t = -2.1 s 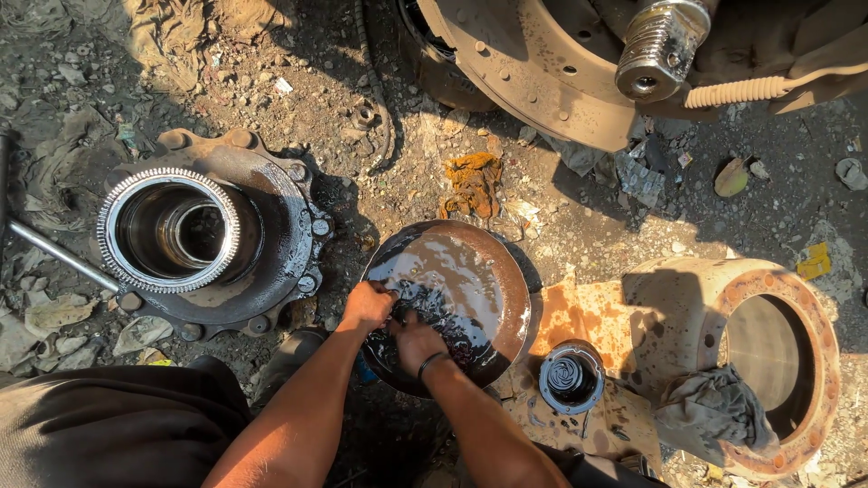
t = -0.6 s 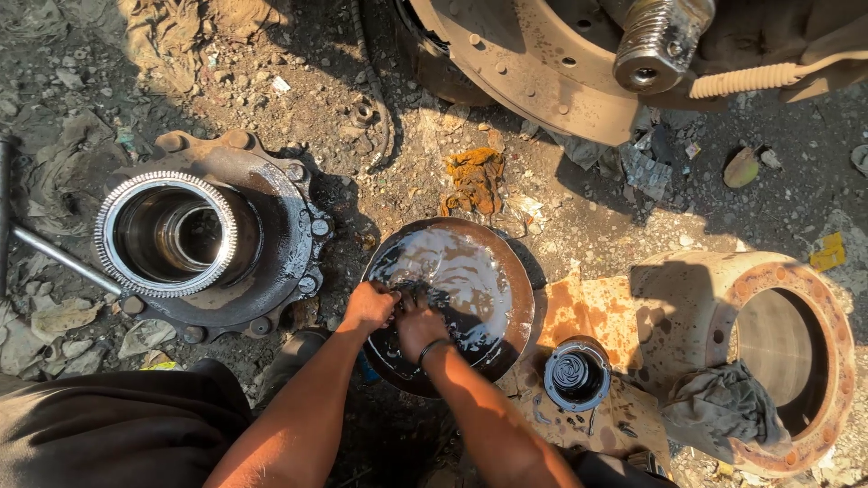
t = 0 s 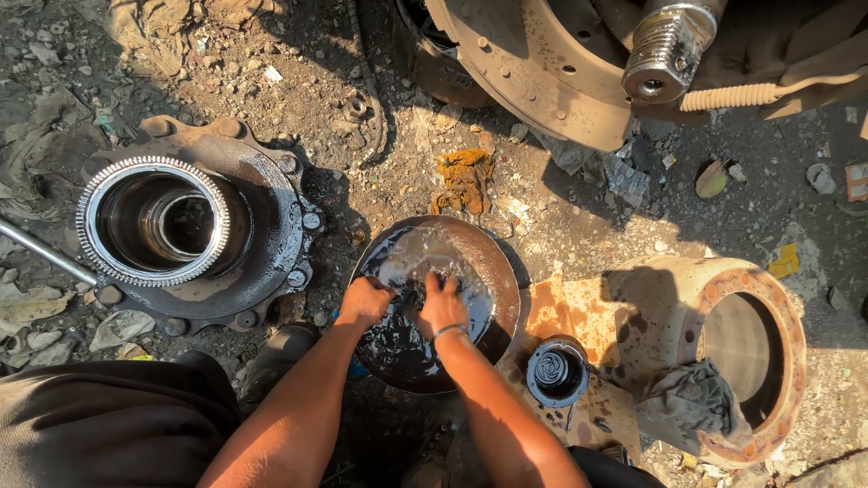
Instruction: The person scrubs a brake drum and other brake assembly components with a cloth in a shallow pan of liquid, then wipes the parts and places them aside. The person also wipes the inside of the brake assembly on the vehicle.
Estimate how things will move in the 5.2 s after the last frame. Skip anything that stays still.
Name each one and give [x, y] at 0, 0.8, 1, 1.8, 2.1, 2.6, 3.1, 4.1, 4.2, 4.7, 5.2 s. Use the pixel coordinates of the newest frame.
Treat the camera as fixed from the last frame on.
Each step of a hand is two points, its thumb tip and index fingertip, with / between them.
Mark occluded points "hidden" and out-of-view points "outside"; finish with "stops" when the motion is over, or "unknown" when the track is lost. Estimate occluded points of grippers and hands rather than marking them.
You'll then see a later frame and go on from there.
small red cloth: hidden [417, 274] [426, 279] [452, 294] [468, 284] [469, 284] [470, 283] [472, 285] [465, 292] [490, 277] [484, 279]
right hand: [423, 314]/[431, 291] [400, 321]/[401, 285] [403, 334]/[401, 316] [429, 324]/[440, 315] [458, 290]/[463, 299] [441, 318]/[441, 306] [461, 283]/[480, 285] [462, 308]/[465, 288] [454, 310]/[460, 306] [478, 285]/[498, 277] [467, 299]/[473, 286]

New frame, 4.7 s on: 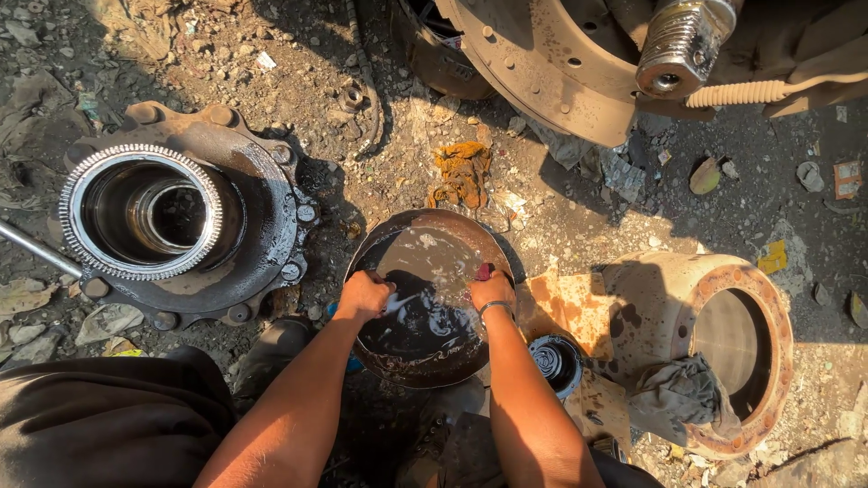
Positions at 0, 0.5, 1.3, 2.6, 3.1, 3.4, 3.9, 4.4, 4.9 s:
right hand: [472, 280]/[491, 273] [461, 294]/[466, 281] [412, 328]/[405, 319] [392, 329]/[386, 302] [413, 298]/[424, 291] [403, 341]/[403, 313] [421, 297]/[429, 278] [402, 332]/[399, 326] [407, 316]/[441, 302]

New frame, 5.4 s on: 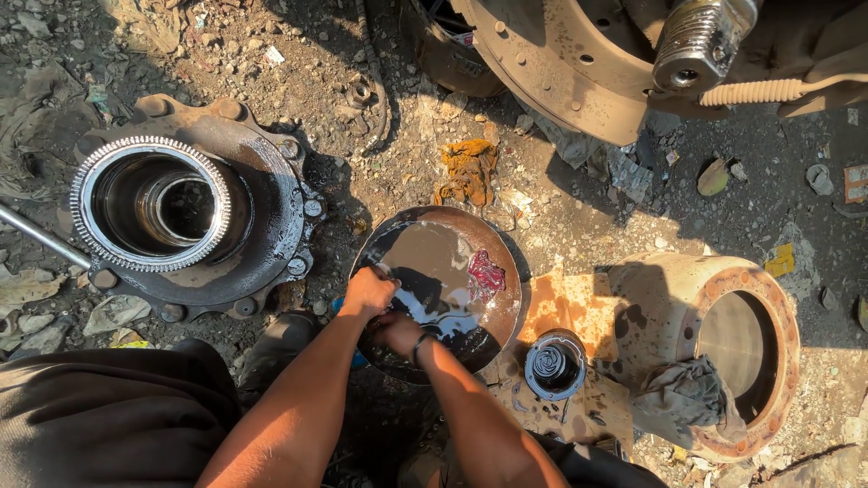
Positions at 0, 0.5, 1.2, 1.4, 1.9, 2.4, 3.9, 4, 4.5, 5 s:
dark metal roller bearing: [408, 292] [412, 288] [408, 311] [408, 321] [411, 307] [407, 298] [397, 292] [402, 281] [393, 296] [392, 298]
left hand: [396, 283]/[385, 286] [402, 281]/[393, 284] [396, 289]/[387, 282] [396, 304]/[387, 298] [391, 295]/[383, 291] [392, 291]/[386, 301] [395, 283]/[392, 290] [395, 283]/[391, 289] [389, 284]/[389, 288] [389, 286]/[386, 296]
right hand: [370, 338]/[366, 331] [427, 283]/[428, 291] [435, 314]/[443, 307] [437, 309]/[436, 304] [431, 300]/[435, 311] [420, 298]/[439, 269] [407, 279]/[430, 247] [405, 282]/[424, 245] [402, 299]/[401, 272] [395, 305]/[402, 273]

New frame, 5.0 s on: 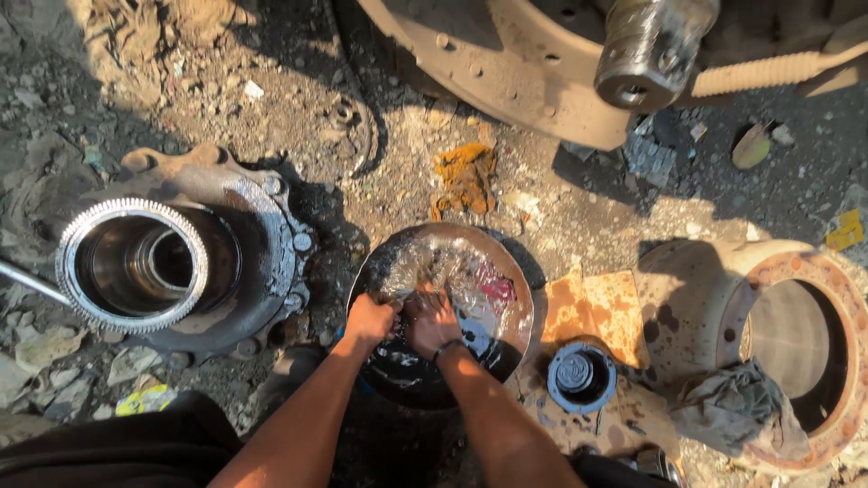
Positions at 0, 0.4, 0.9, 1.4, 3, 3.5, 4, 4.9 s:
dark metal roller bearing: [406, 313] [413, 304] [430, 315] hidden hidden hidden hidden hidden
left hand: [399, 303]/[398, 313] [400, 301]/[396, 306] [409, 318]/[399, 309] [389, 320]/[389, 314] [392, 340]/[384, 314] [395, 331]/[388, 312] [411, 308]/[385, 302] [487, 342]/[475, 308]
right hand: [410, 319]/[415, 285] [432, 280]/[434, 284] [497, 250]/[476, 251] [461, 294]/[462, 289] [527, 234]/[491, 253] [574, 244]/[556, 255] [462, 292]/[471, 258] [800, 418]/[797, 400]

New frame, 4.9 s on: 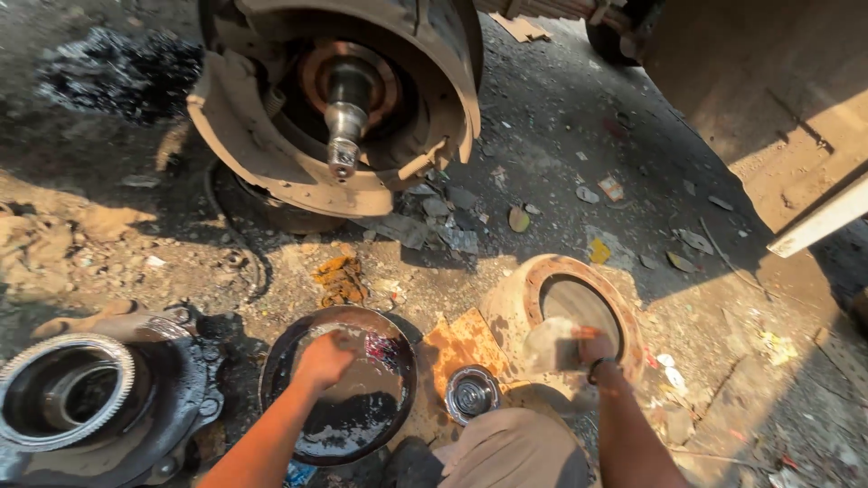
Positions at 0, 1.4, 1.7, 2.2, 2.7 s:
grey rag: [553, 346] [336, 295] [349, 297] [351, 304] [285, 285]
left hand: [358, 351]/[347, 338] [343, 297]/[340, 287] [352, 306]/[374, 315] [355, 307]/[361, 309] [284, 275]/[285, 278]
right hand: [571, 325]/[571, 321] [368, 281]/[336, 275] [371, 285]/[358, 270] [364, 315]/[372, 291] [306, 379]/[304, 336]

